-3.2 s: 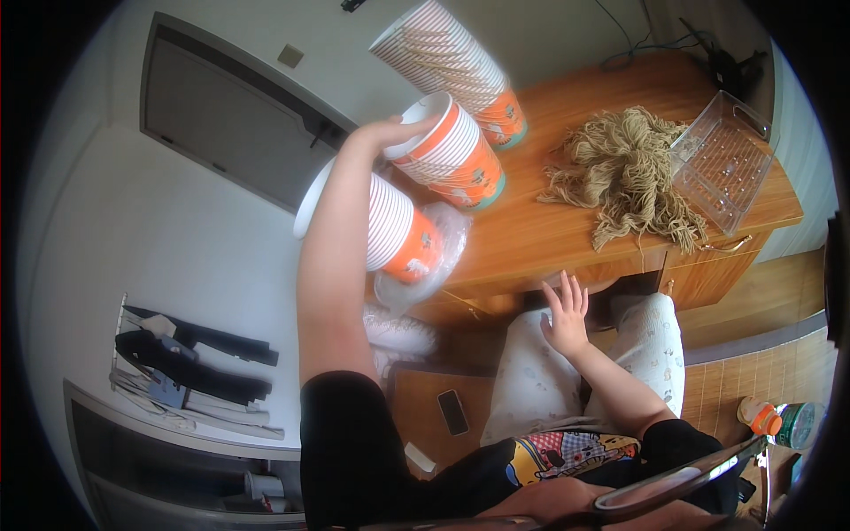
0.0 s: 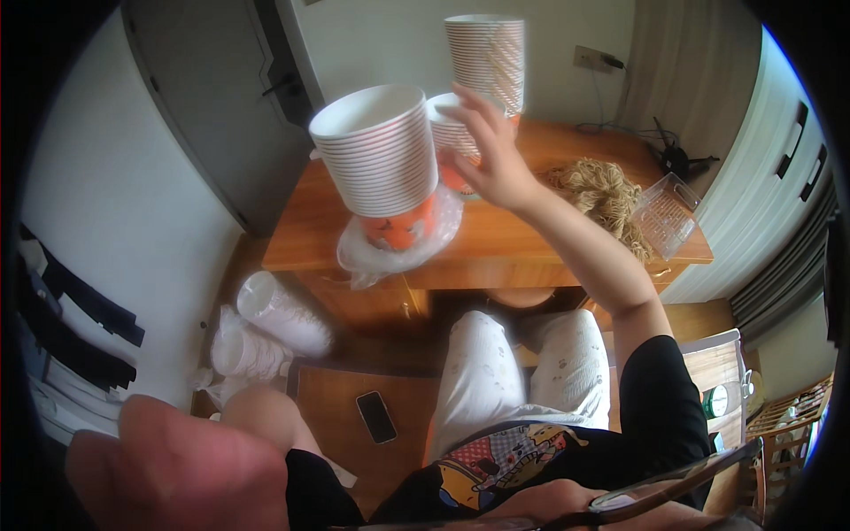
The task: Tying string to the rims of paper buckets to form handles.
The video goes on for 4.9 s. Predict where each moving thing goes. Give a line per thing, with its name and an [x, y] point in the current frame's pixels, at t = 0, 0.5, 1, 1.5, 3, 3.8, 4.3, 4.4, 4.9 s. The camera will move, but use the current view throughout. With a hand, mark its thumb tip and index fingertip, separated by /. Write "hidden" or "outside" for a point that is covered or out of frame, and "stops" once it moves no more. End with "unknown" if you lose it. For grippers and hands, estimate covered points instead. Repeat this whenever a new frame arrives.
single orange paper bucket: [371, 117] [359, 119] [366, 113] [366, 108] [538, 216] [555, 209] [555, 209] [555, 209] [543, 200]
right hand: [445, 150]/[443, 111] [401, 124]/[396, 119] [413, 114]/[410, 107] [412, 97]/[408, 89] [592, 235]/[585, 222] [618, 280]/[624, 268] [590, 287]/[582, 281] [592, 290]/[583, 283] [587, 284]/[584, 278]

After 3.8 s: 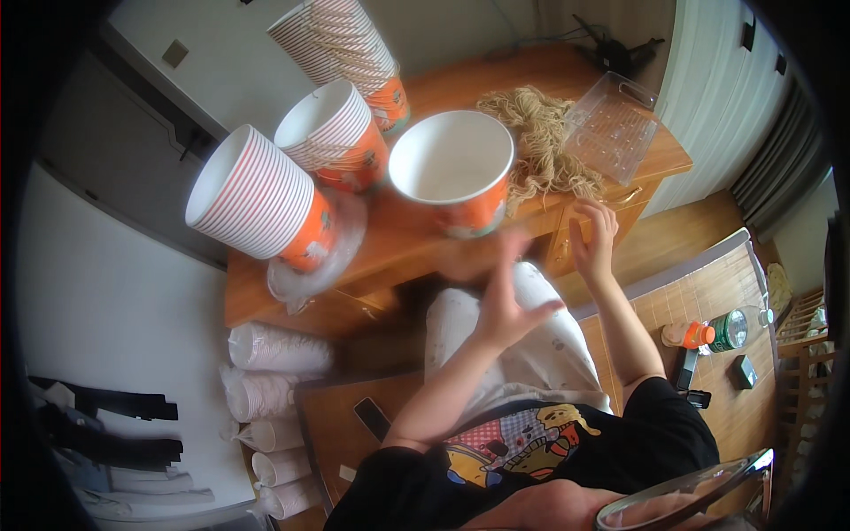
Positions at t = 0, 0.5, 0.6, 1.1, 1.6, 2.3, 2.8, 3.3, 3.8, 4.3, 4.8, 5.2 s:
single orange paper bucket: [454, 173] [454, 173] [454, 173] [431, 172] [450, 165] [451, 169] [451, 169] [451, 167] [448, 164] stops
left hand: [561, 307]/[515, 233] [392, 201]/[380, 166] [390, 195]/[393, 168] [396, 212]/[390, 197] [458, 209]/[456, 185] [446, 256]/[409, 232] [429, 211]/[435, 193] [435, 209]/[436, 201] [438, 208]/[437, 200] [439, 207]/[439, 198] stops
right hand: [574, 224]/[576, 209] [545, 239]/[535, 233] [545, 243]/[534, 237] [539, 237]/[536, 229] [533, 240]/[529, 243] [546, 228]/[542, 227] [496, 284]/[491, 281] [463, 348]/[459, 343] [468, 342]/[462, 338] stops

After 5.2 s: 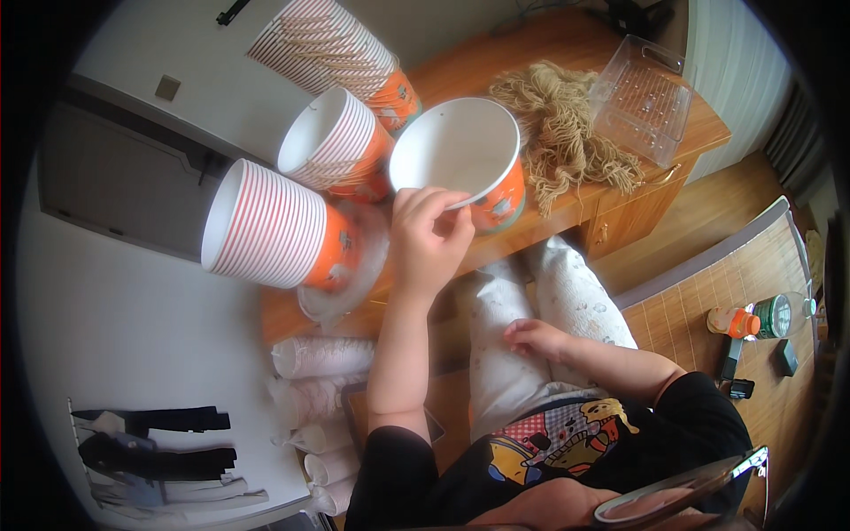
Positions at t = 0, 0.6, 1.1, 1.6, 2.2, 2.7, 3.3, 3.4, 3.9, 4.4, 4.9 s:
piece of tan string: hidden hidden hidden hidden hidden hidden hidden hidden [589, 208] [600, 237] hidden
left hand: [463, 213]/[463, 202] [462, 211]/[458, 201] [474, 299]/[483, 234] [540, 300]/[571, 256] [514, 326]/[515, 317] [509, 325]/[510, 322] [509, 323]/[510, 320] [512, 320]/[514, 317] stops
right hand: [508, 337]/[505, 336] [506, 334]/[503, 334] [549, 288]/[552, 277] [574, 275]/[572, 256] [669, 74]/[672, 67] [658, 79]/[655, 63] [634, 44]/[644, 43] [651, 77]/[658, 77] [585, 225]/[588, 217] [589, 271]/[595, 270] [608, 273]/[610, 276]

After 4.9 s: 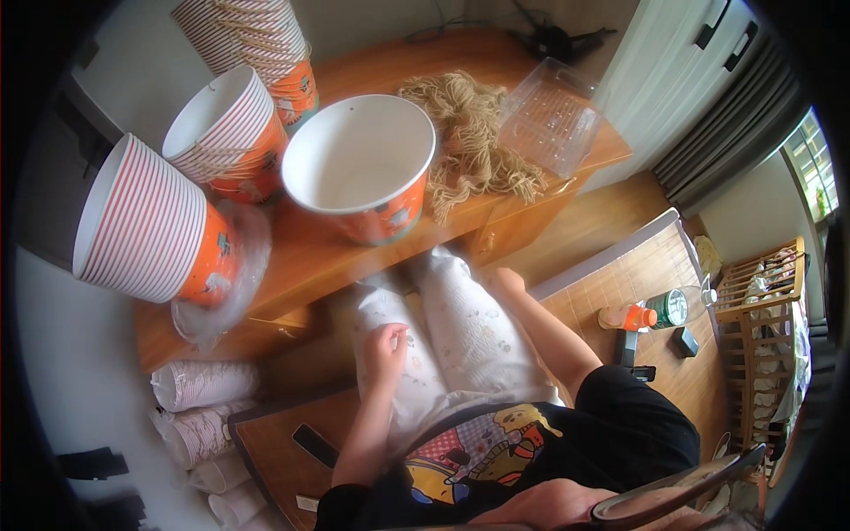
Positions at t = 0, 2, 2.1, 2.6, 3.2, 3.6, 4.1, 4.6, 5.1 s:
left hand: [402, 332]/[404, 328] [450, 344]/[459, 348] [449, 328]/[462, 334] [455, 316]/[460, 323] [433, 326]/[435, 331] [431, 324]/[433, 325] stops
right hand: [490, 280]/[492, 284] [470, 341]/[471, 332] [471, 327]/[472, 318] [465, 313]/[470, 307] [448, 320]/[453, 315] [445, 316]/[451, 312] [449, 315]/[444, 305] [450, 318]/[441, 302] [453, 320]/[444, 303]

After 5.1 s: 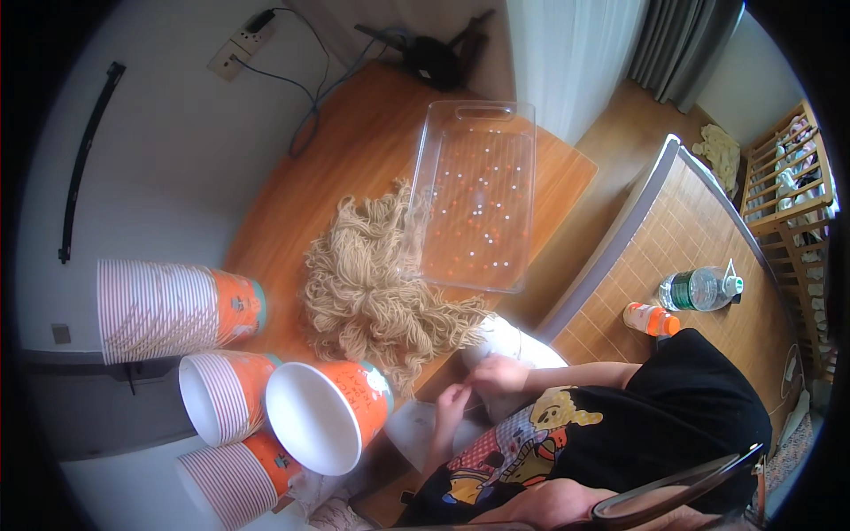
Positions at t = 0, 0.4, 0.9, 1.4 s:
left hand: [466, 386]/[468, 387] [470, 384]/[472, 384] [465, 394]/[473, 395] [417, 433]/[428, 431]
right hand: [482, 389]/[467, 381] [485, 388]/[464, 381] [476, 383]/[465, 376] [482, 367]/[481, 365]

